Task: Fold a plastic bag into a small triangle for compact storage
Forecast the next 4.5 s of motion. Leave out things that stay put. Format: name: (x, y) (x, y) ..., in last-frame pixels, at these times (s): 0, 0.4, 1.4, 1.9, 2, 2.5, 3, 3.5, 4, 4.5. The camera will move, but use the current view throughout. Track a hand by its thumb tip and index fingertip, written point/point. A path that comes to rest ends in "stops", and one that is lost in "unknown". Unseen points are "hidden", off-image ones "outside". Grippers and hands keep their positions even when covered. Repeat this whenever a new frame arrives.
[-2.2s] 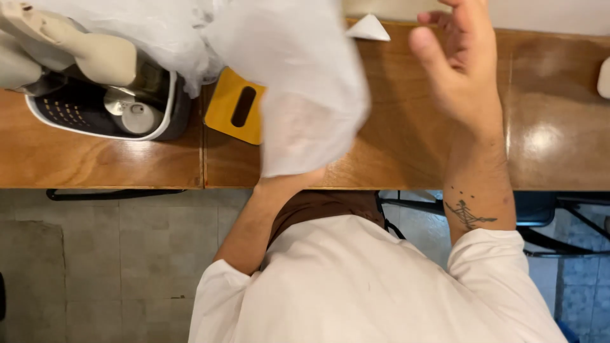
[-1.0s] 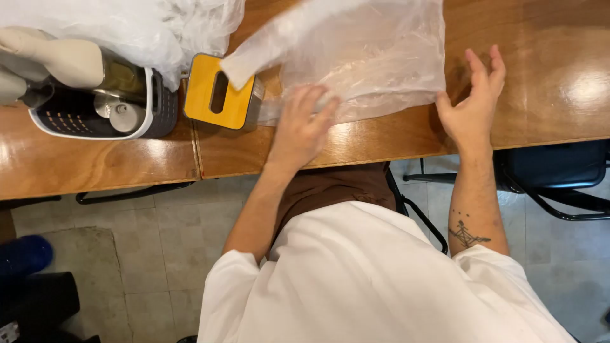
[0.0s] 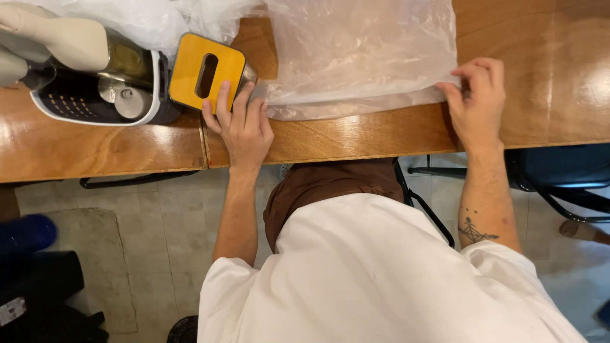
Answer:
translucent white plastic bag: (362, 52) (381, 52) (424, 50) (407, 60) (409, 66) (404, 89) (397, 87) (398, 84) (412, 88) (429, 94)
left hand: (261, 100)/(262, 105) (260, 99)/(261, 104) (286, 99)/(295, 95) (282, 116)/(271, 107) (284, 119)/(276, 111) (269, 141)/(260, 127) (269, 140)/(258, 124) (290, 87)/(287, 60) (315, 52)/(306, 50) (313, 51)/(300, 33)
right hand: (441, 80)/(455, 73) (449, 91)/(466, 83) (516, 91)/(518, 90) (508, 109)/(517, 88) (509, 105)/(512, 94) (496, 127)/(501, 102) (487, 143)/(490, 97) (532, 27)/(537, 12) (511, 23)/(521, 20) (523, 35)/(537, 28)

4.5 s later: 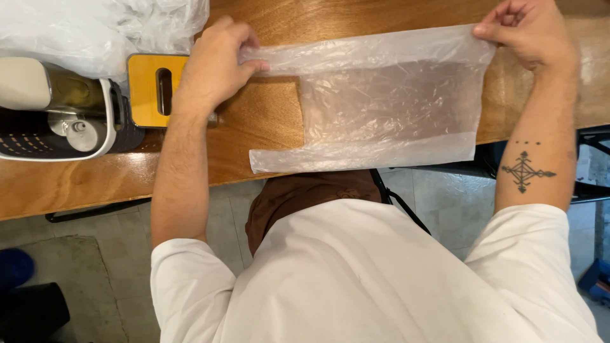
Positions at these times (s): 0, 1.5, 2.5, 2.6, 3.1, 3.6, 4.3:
translucent white plastic bag: (386, 100) (387, 109) (361, 109) (363, 114) (368, 116) (382, 118) (373, 126)
left hand: (268, 66)/(252, 49) (312, 115)/(297, 96) (306, 154)/(298, 136) (304, 155)/(293, 136) (354, 132)/(344, 91) (358, 136)/(347, 95) (327, 127)/(325, 97)
right hand: (472, 34)/(484, 26) (486, 89)/(493, 71) (467, 126)/(454, 118) (484, 121)/(465, 112) (447, 100)/(457, 87) (473, 99)/(477, 98) (454, 111)/(452, 102)

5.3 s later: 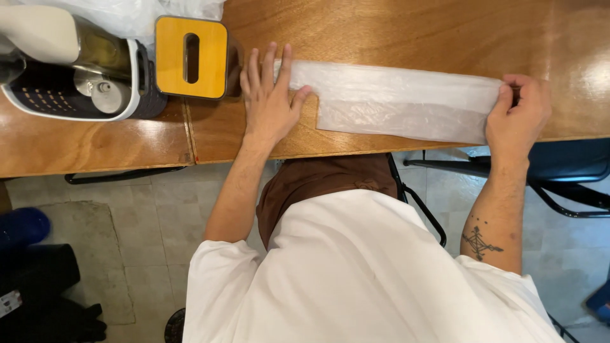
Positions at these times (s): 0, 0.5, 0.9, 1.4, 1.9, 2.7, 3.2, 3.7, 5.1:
translucent white plastic bag: (396, 101) (393, 101) (392, 100) (381, 101) (358, 93) (373, 86) (377, 88) (377, 87) (353, 89)
tissue box with yellow lid: (193, 58) (195, 58) (195, 58) (219, 72) (212, 66) (219, 68) stops
left hand: (310, 85)/(286, 46) (248, 79)/(202, 70) (244, 78)/(187, 68) (261, 96)/(219, 93) (253, 84)/(214, 81) (339, 106)/(331, 75) (372, 103)/(365, 54) (374, 105)/(365, 54) (415, 108)/(405, 60)
right hand: (507, 87)/(507, 80) (508, 87)/(504, 82) (507, 86)/(504, 80) (489, 80)/(485, 73) (465, 63)/(459, 58) (470, 63)/(466, 55) (440, 75)/(448, 47) (403, 92)/(419, 57) (421, 85)/(449, 47)

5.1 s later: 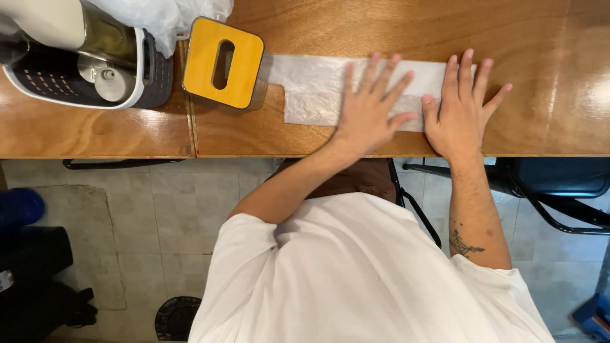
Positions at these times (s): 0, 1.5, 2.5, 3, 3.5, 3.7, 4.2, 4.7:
translucent white plastic bag: (357, 92) (380, 75) (382, 71) (391, 75) (386, 73) (391, 74) (389, 76) (386, 76)
left hand: (419, 115)/(411, 67) (301, 85)/(311, 78) (397, 87)/(403, 51) (398, 89)/(403, 50) (350, 71)/(335, 26) (351, 71)/(331, 23) (460, 104)/(479, 96) (479, 83)/(470, 87)
right hand: (425, 93)/(457, 56) (469, 99)/(468, 90) (469, 82)/(474, 61) (433, 81)/(449, 49) (433, 83)/(447, 50) (453, 91)/(468, 50) (480, 97)/(475, 79) (484, 75)/(479, 72)

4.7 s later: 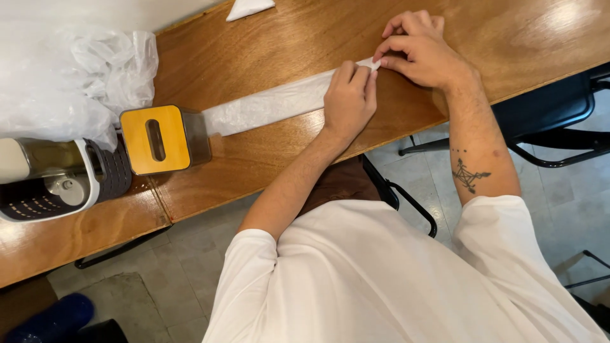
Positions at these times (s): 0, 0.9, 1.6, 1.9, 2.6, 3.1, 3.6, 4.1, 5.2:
translucent white plastic bag: (295, 97) (288, 101) (278, 100) (274, 104) (271, 106) (268, 106) (267, 109) (266, 111) (260, 114)
left hand: (372, 74)/(369, 79) (357, 80)/(350, 63) (354, 94)/(344, 65) (345, 96)/(336, 58) (334, 74)/(343, 73) (333, 70)/(329, 66) (318, 82)/(317, 70) (311, 93)/(316, 90) (310, 109)/(310, 99)
right hand: (380, 63)/(376, 61) (366, 58)/(371, 53) (345, 81)/(362, 64) (345, 79)/(360, 61) (339, 92)/(354, 70) (338, 99)/(337, 82) (335, 88)/(342, 68) (323, 108)/(317, 94) (321, 113)/(339, 105)

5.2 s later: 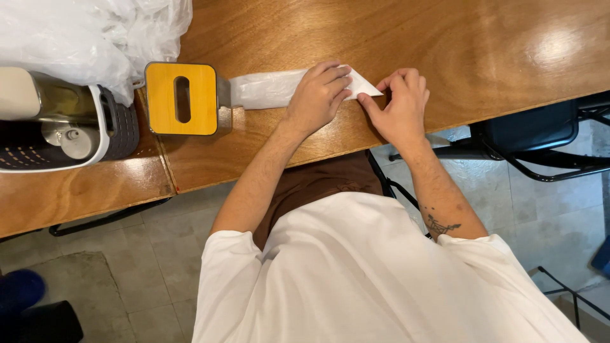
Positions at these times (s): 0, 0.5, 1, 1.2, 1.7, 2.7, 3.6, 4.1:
translucent white plastic bag: (297, 88) (291, 89) (289, 89) (282, 91) (298, 91) (278, 90) (265, 93) (275, 89)
left hand: (350, 90)/(351, 80) (345, 94)/(350, 81) (347, 94)/(348, 81) (338, 93)/(346, 79) (313, 70)/(315, 61) (316, 93)/(310, 101) (304, 99)/(305, 92) (284, 90)/(270, 55)
right hand: (360, 96)/(380, 90) (347, 91)/(353, 77) (347, 92)/(353, 79) (337, 94)/(338, 81) (328, 110)/(320, 103) (322, 74)/(325, 64) (309, 77)/(291, 75) (290, 78)/(281, 65)

